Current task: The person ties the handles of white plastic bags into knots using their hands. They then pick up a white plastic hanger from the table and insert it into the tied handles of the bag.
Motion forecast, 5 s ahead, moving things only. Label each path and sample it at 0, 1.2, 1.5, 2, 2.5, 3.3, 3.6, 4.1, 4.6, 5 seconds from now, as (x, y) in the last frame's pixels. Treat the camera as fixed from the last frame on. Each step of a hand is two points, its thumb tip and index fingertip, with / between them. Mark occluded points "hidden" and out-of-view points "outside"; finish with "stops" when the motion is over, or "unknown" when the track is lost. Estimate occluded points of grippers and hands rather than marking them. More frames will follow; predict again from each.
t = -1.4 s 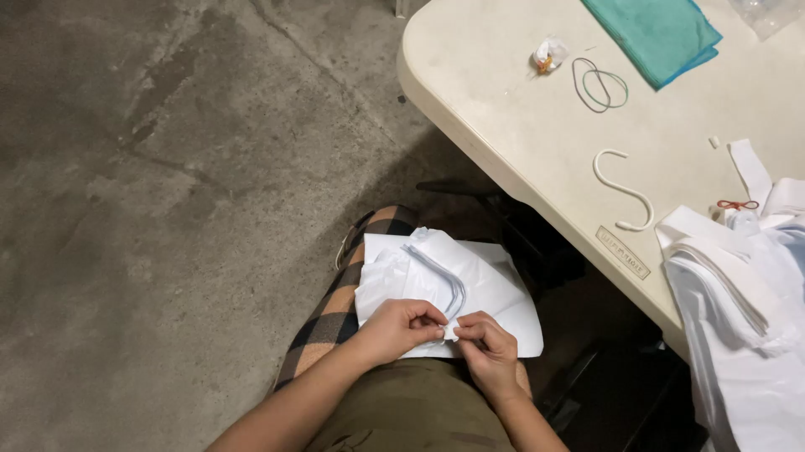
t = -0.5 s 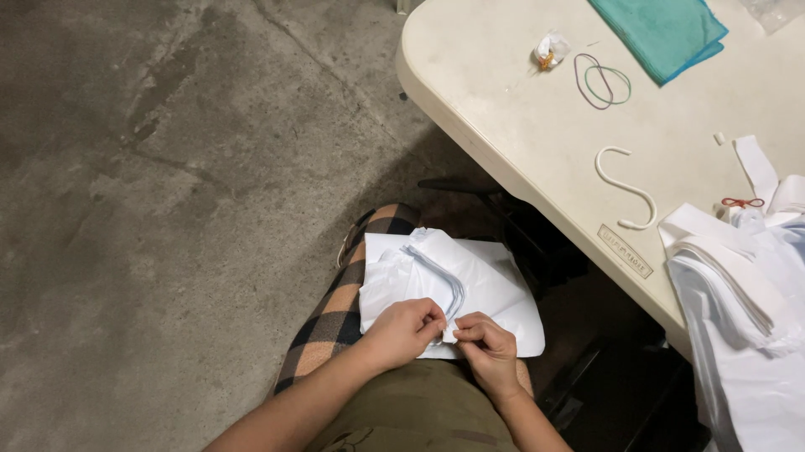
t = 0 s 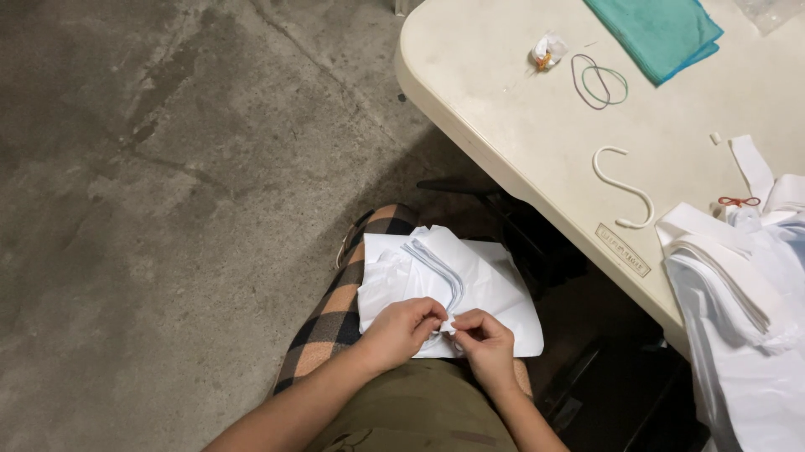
right hand: (451, 332)/(458, 328) (450, 328)/(459, 321) (451, 330)/(458, 323) (454, 328)/(466, 324) (452, 324)/(470, 330) stops

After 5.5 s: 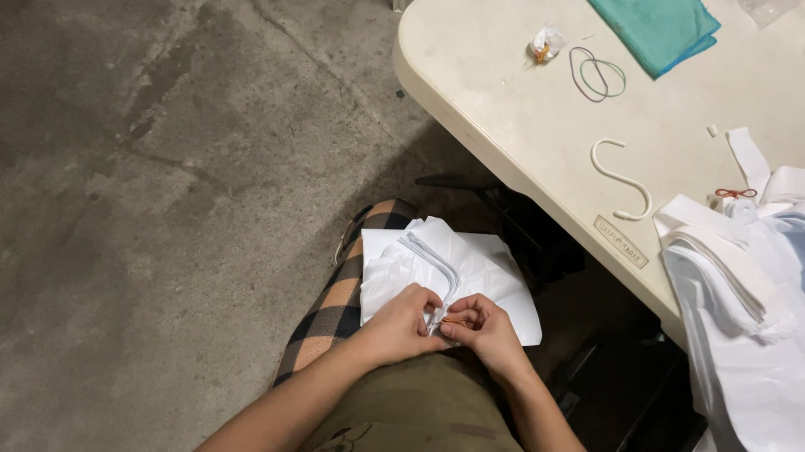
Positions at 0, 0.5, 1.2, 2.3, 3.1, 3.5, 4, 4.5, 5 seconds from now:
orange rubber band: (453, 321) (439, 307) (441, 314) hidden hidden hidden hidden hidden hidden
left hand: (447, 345)/(440, 308) (425, 306)/(441, 307) (431, 316)/(433, 315) (436, 325)/(431, 321) (432, 309)/(432, 299) stops
right hand: (443, 329)/(451, 313) (448, 310)/(451, 303) (444, 323)/(448, 313) (436, 325)/(436, 314) (452, 311)/(450, 312) (440, 310)/(445, 314) (437, 313)/(439, 314) (433, 312)/(435, 313) (437, 306)/(443, 302)

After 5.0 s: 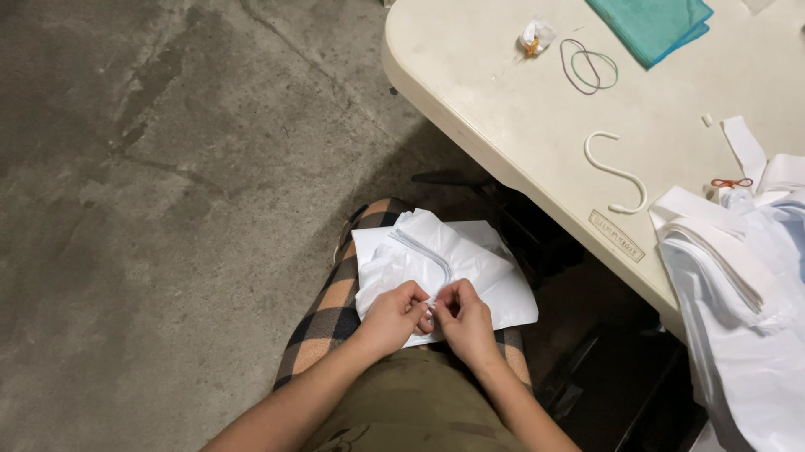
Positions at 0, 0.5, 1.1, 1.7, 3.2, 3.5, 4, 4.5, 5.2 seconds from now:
bundle of white plastic bags: (440, 274) (443, 275) (444, 275) (446, 276) (453, 297) (459, 307) (456, 305) (452, 294) (451, 291)
orange rubber band: hidden hidden hidden hidden (461, 329) (463, 329) (464, 339) (479, 327) hidden
left hand: (426, 308)/(432, 303) (440, 315)/(438, 310) (440, 315)/(440, 317) (430, 312)/(430, 316) (448, 332)/(445, 333) (430, 319)/(433, 318) (447, 354)/(445, 358) (470, 327)/(486, 327) (466, 335)/(467, 332)
right hand: (435, 303)/(441, 299) (453, 315)/(450, 312) (451, 318)/(450, 319) (451, 326)/(450, 324) (476, 342)/(492, 334) (521, 354)/(535, 340) (488, 318)/(501, 318) (476, 334)/(496, 330) (475, 340)/(495, 346)

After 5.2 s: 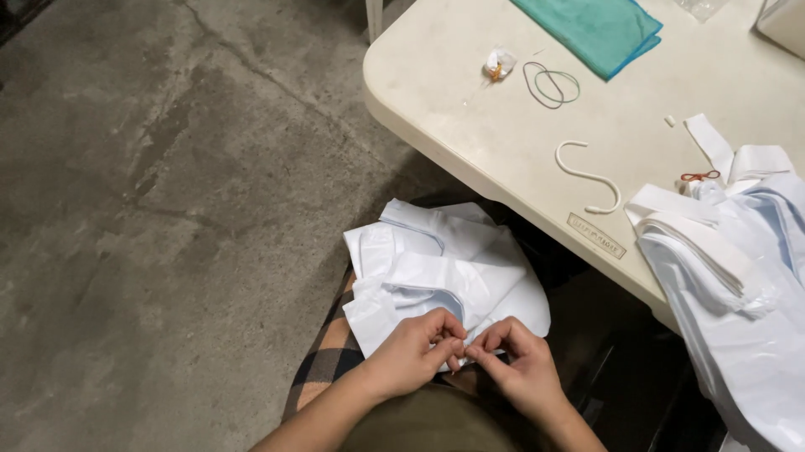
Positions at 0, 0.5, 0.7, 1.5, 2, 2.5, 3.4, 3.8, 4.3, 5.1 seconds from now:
bundle of white plastic bags: (443, 303) (442, 311) (442, 315) (441, 326) (441, 332) (441, 335) (443, 340) (448, 340) (448, 346) (442, 343)
orange rubber band: hidden hidden hidden hidden (452, 404) (462, 364) stops
left hand: (460, 344)/(461, 340) (465, 358)/(469, 359) (469, 375)/(478, 368) (460, 397)/(464, 396) (454, 417)/(463, 407) (455, 371)/(448, 366) (458, 380)/(440, 367) (454, 365)/(446, 371) (458, 378)/(458, 371) (452, 380)/(454, 375)
right hand: (470, 349)/(490, 352) (470, 376)/(497, 381) (474, 381)/(501, 385) (471, 378)/(457, 362) (455, 395)/(447, 394) (479, 358)/(475, 368) (461, 378)/(466, 367) (460, 376)/(471, 368) (465, 356)/(453, 349) (464, 349)/(464, 363)

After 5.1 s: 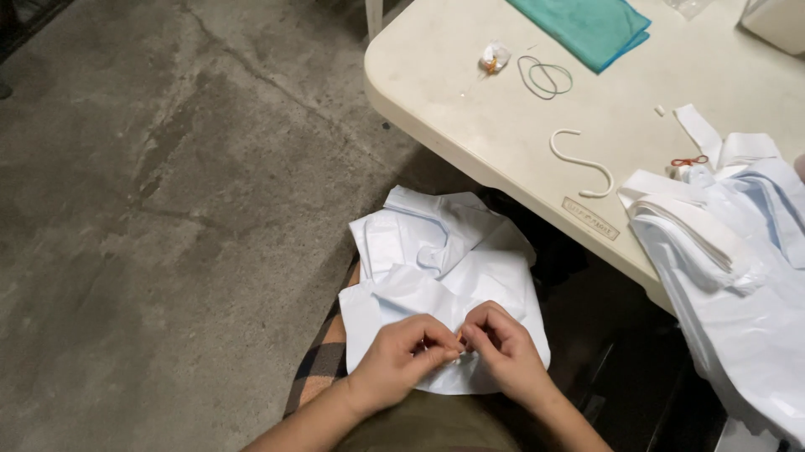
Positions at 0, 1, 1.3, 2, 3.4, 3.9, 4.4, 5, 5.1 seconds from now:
bundle of white plastic bags: (443, 319) (443, 307) (446, 293) (431, 291) (451, 330) (456, 323) (452, 322) (446, 312) (448, 312)
stack of white plastic bags: (440, 230) (440, 230) (440, 230) (429, 210) hidden hidden (735, 304) (708, 292) (708, 292)
orange rubber band: (459, 343) hidden hidden hidden hidden hidden hidden (433, 330) (434, 331)
left hand: (453, 353)/(455, 348) (459, 350)/(463, 347) (452, 352)/(447, 348) (446, 332)/(436, 329) (433, 349)/(427, 342) (439, 337)/(433, 329) (435, 336)/(431, 329) stops
right hand: (465, 326)/(465, 340) (467, 345)/(462, 348) (455, 329)/(457, 328) (450, 228)/(435, 216) unknown

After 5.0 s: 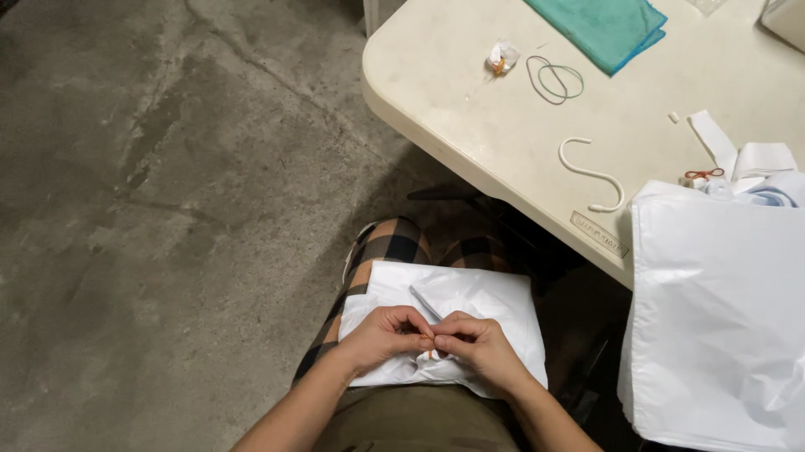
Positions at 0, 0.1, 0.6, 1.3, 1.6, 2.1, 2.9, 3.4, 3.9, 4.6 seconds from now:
left hand: (431, 346)/(430, 337) (433, 347)/(431, 338) (432, 341)/(427, 334) (433, 342)/(429, 336) (433, 335)/(429, 328) (432, 335)/(422, 328) (432, 336)/(425, 329) (428, 324)/(423, 329) (430, 325)/(426, 332) (429, 333)/(430, 337)
right hand: (434, 342)/(427, 333) (434, 343)/(431, 339) (450, 320)/(449, 329) (434, 342)/(430, 342) (439, 324)/(438, 332) (446, 333)/(444, 341) (430, 354)/(446, 325) (430, 351)/(445, 327) (437, 328)/(436, 325) (449, 331)/(445, 323)

